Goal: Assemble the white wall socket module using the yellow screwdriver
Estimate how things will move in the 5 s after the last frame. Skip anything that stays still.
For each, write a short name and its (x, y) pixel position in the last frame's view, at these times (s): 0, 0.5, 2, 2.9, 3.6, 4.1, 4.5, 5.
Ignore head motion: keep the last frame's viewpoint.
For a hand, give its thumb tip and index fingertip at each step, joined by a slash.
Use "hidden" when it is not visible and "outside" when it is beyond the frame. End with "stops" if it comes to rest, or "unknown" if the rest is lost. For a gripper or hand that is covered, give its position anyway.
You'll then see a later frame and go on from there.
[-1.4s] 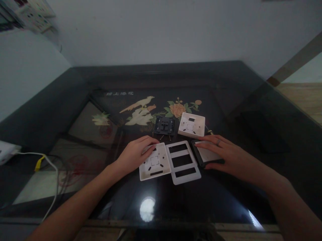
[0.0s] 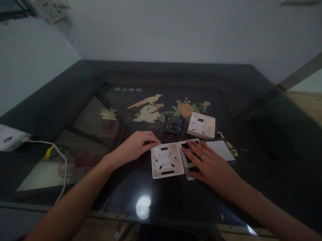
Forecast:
black socket module with white face: (174, 125) (172, 125) (177, 148) (174, 148) (153, 133) (154, 136) (158, 142) (163, 147)
white square mounting box: (167, 160) (164, 163) (164, 163) (164, 163) (165, 160) (167, 160) (170, 164) (171, 166)
white three-slot cover frame: (194, 159) (192, 151) stops
left hand: (159, 144)/(163, 147) (159, 142)/(162, 141) (163, 141)/(159, 153) (171, 168)/(173, 127) (152, 145)/(151, 124) (153, 150)/(152, 125) (159, 159)/(156, 129) (163, 167)/(160, 133)
right hand: (189, 171)/(183, 150) (176, 134)/(170, 117) (188, 155)/(187, 143) (191, 150)/(185, 137) (174, 181)/(170, 143) (178, 176)/(173, 144) (181, 177)/(174, 144) (178, 180)/(177, 137)

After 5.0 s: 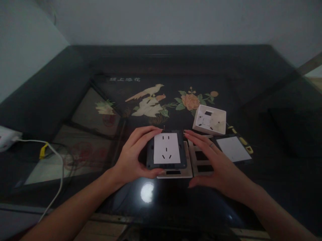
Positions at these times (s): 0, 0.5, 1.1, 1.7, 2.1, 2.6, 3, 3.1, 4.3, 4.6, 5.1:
black socket module with white face: (167, 149) (176, 159) stops
white square mounting box: (176, 171) (176, 165) (174, 164) (175, 162) stops
left hand: (167, 171)/(163, 132) (174, 177)/(174, 140) (167, 176)/(173, 144) (168, 176)/(172, 144) (167, 177)/(172, 145) (167, 177)/(170, 140) (165, 173)/(170, 141) (165, 174)/(170, 141) (159, 145)/(166, 140) (160, 147)/(167, 143) (161, 147)/(167, 143)
right hand: (184, 183)/(182, 135) (188, 173)/(183, 153) (186, 175)/(179, 152) (185, 176)/(180, 146) (185, 177)/(182, 143) (185, 174)/(181, 144) (185, 175)/(181, 144) (185, 175)/(180, 144) (186, 128)/(186, 127) (192, 133)/(193, 135) (199, 139)/(197, 138)

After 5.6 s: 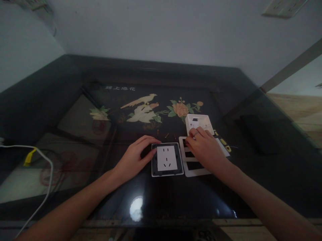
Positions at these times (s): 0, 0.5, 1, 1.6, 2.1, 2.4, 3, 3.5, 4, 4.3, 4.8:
small metal screw: (186, 141) (168, 166) (170, 166) (177, 155) (175, 154) (176, 156) stops
left hand: (155, 148)/(161, 144) (165, 169)/(169, 161) (166, 170)/(169, 167) (163, 174)/(169, 143) (164, 174)/(169, 144) (163, 173)/(169, 144) stops
right hand: (188, 141)/(189, 142) (174, 168)/(173, 172) (172, 166)/(173, 167) (181, 153)/(178, 154) (183, 155)/(175, 156) (184, 156)/(176, 157) (182, 155)/(178, 156) (179, 154)/(177, 156) (178, 155)/(177, 157) stops

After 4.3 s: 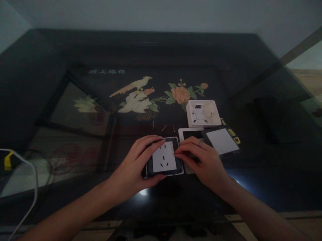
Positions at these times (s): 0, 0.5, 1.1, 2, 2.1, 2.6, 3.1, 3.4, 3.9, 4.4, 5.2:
yellow and black screwdriver: (231, 133) (231, 133) (231, 133) (307, 109) outside (232, 142) (233, 142) (237, 149) (213, 161) (213, 155) (205, 148)
right hand: (177, 153)/(175, 154) (176, 153)/(177, 155) (234, 131)/(232, 129) unknown

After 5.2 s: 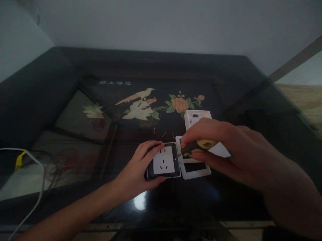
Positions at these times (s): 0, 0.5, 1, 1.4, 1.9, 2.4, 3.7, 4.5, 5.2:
yellow and black screwdriver: (196, 147) (198, 152) (196, 160) (201, 160) (200, 154) (198, 149) (198, 146) (192, 154) (196, 158)
right hand: (190, 154)/(176, 144) (187, 164)/(185, 147) (190, 162)/(182, 154) (205, 166)/(177, 154) (211, 159)/(178, 140) (199, 158)/(183, 137) (210, 147)/(185, 121) (193, 155)/(179, 141) (184, 162)/(184, 151)

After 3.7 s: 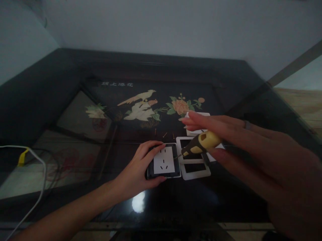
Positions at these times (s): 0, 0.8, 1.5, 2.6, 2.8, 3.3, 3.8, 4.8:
yellow and black screwdriver: (198, 145) (192, 153) (196, 156) (194, 154) (191, 149) (197, 154) (193, 155) (191, 147)
right hand: (210, 146)/(186, 121) (194, 154)/(180, 140) (184, 160)/(185, 149) (186, 153)/(179, 146) (191, 153)/(177, 136) (185, 162)/(185, 145) (189, 153)/(180, 144) (204, 151)/(173, 128)

